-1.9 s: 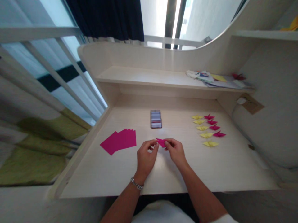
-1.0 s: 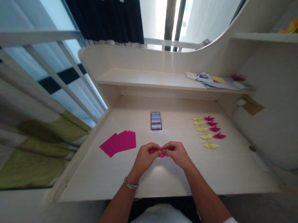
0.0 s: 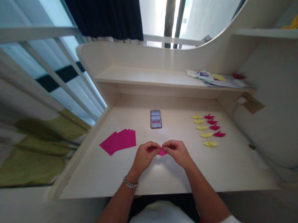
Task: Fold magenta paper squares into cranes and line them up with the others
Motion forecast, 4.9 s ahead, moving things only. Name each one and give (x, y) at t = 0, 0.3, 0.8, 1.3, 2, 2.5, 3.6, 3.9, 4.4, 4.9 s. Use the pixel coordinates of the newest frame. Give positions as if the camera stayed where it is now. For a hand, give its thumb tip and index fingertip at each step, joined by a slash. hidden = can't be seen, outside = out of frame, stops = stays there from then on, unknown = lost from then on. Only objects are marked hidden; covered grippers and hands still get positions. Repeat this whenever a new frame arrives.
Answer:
magenta origami crane: (162, 152) (162, 151) (161, 153) (160, 149) (161, 144) (161, 149) (162, 151) stops
left hand: (160, 150)/(161, 149) (161, 149)/(161, 146) (161, 150)/(159, 146) (157, 143)/(156, 137) (160, 145)/(161, 143) (160, 146)/(161, 141) (160, 150)/(161, 149) (162, 150)/(162, 149) (161, 150)/(161, 148) (160, 150)/(159, 147)

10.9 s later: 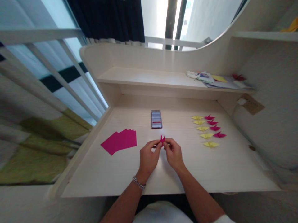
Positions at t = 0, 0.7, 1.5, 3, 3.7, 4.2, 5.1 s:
magenta origami crane: (162, 140) (161, 143) (161, 147) (161, 148) (162, 151) stops
left hand: (161, 145)/(162, 141) (161, 144)/(160, 142) (162, 145)/(162, 144) (163, 145)/(162, 145) (165, 149)/(164, 148) stops
right hand: (165, 143)/(162, 142) (163, 143)/(160, 142) (162, 142)/(160, 142) (162, 141)/(161, 141) (163, 142)/(163, 141) (161, 145)/(164, 137) (162, 144)/(163, 135)

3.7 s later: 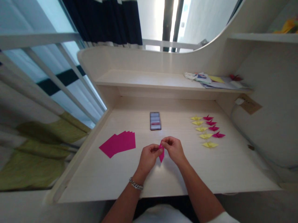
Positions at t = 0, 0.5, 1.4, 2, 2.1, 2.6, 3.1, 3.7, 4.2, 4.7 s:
magenta origami crane: (162, 152) (161, 154) (160, 154) (161, 147) (162, 147) (160, 143) (159, 146) (160, 145) (160, 148) (160, 150)
left hand: (164, 150)/(163, 150) (164, 150)/(163, 150) (164, 150)/(162, 151) (164, 149)/(163, 150) (163, 148)/(163, 153) (155, 144)/(155, 146) (157, 145)/(154, 142) (159, 148)/(158, 146) (160, 151)/(159, 148) (159, 151)/(159, 148)
right hand: (162, 143)/(162, 143) (160, 146)/(163, 139) (161, 146)/(162, 137) (163, 141)/(164, 136) (163, 140)/(166, 136) (166, 143)/(168, 138) (162, 146)/(163, 144) (161, 147)/(162, 145) (161, 150)/(161, 148) (161, 152)/(160, 148)

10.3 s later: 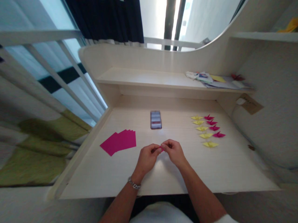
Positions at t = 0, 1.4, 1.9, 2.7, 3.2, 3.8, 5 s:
magenta origami crane: (161, 148) (158, 141) (159, 141) (160, 144) (162, 149) (158, 146) (157, 147)
left hand: (163, 149)/(163, 150) (159, 146)/(158, 143) (159, 145)/(158, 142) (160, 147)/(157, 142) (161, 148)/(158, 143) (158, 147)/(156, 142) (156, 144)/(158, 145)
right hand: (162, 145)/(162, 148) (160, 146)/(159, 143) (161, 145)/(160, 142) (160, 144)/(160, 141) (161, 144)/(162, 145) (160, 148)/(160, 146) (160, 150)/(158, 145)

